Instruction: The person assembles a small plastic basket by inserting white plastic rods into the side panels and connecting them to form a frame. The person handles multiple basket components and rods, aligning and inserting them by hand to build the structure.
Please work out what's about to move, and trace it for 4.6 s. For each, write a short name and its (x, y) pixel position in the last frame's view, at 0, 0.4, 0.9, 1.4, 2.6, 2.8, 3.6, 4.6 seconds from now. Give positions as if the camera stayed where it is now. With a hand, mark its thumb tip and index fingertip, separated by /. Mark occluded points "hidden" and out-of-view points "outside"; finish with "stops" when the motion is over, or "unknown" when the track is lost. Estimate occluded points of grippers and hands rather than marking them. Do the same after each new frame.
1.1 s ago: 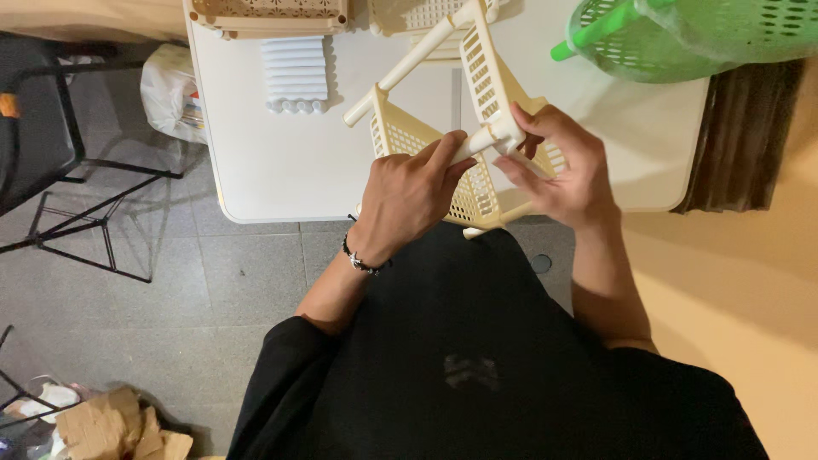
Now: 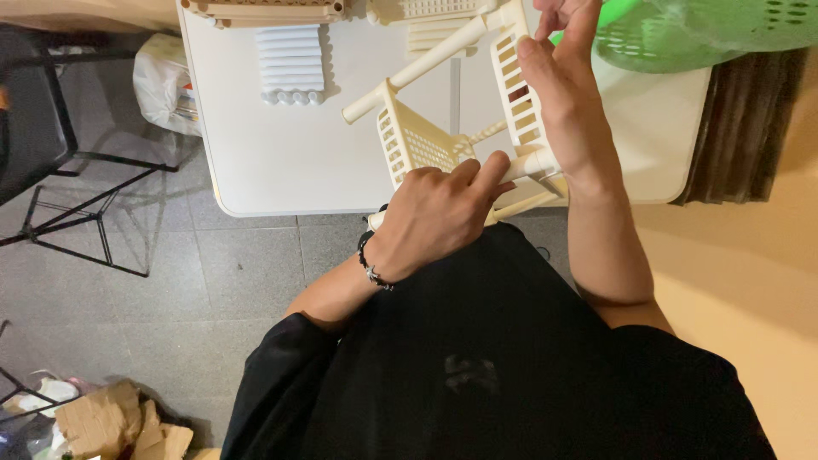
cream two-tier plastic basket rack: (463, 118) (477, 123) (478, 133) (478, 128) (450, 124) (464, 123) (463, 108) (448, 122)
left hand: (509, 185)/(486, 175) (522, 200)/(513, 171) (459, 152)/(438, 90) (445, 140)/(451, 88) (367, 82)/(378, 144) (381, 81)/(383, 139) (397, 96)/(393, 150) (364, 26)/(378, 23)
right hand: (523, 49)/(543, 16) (532, 77)/(562, 9) (522, 115)/(528, 46) (508, 107)/(503, 55) (539, 97)/(524, 101) (549, 113)/(507, 172) (550, 85)/(549, 143) (522, 195)/(496, 173)

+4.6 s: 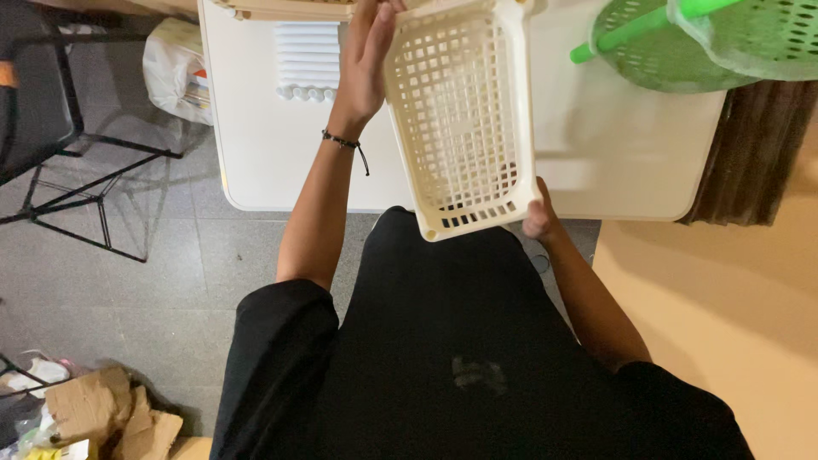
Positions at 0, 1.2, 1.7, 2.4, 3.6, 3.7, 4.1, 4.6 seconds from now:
cream two-tier plastic basket rack: (463, 121) (415, 143) (385, 137) (403, 136) (404, 149) (404, 149) (400, 151) (401, 138)
cream-white plastic rod: (451, 54) (451, 54) (448, 62) (474, 44) hidden hidden (439, 381) (416, 322)
left hand: (386, 18)/(399, 16) (421, 175)/(400, 132) (407, 169)/(381, 123) (429, 164)/(411, 123) (476, 203)/(468, 149) (478, 204)/(471, 151) (477, 212)/(475, 162) (485, 206)/(481, 147)
right hand: (532, 199)/(506, 176) (473, 72)/(471, 64) (465, 87)/(465, 72) (504, 107)/(487, 91) (552, 156)/(535, 148) (558, 169)/(540, 155) (539, 189)/(531, 167) (533, 191)/(532, 184)

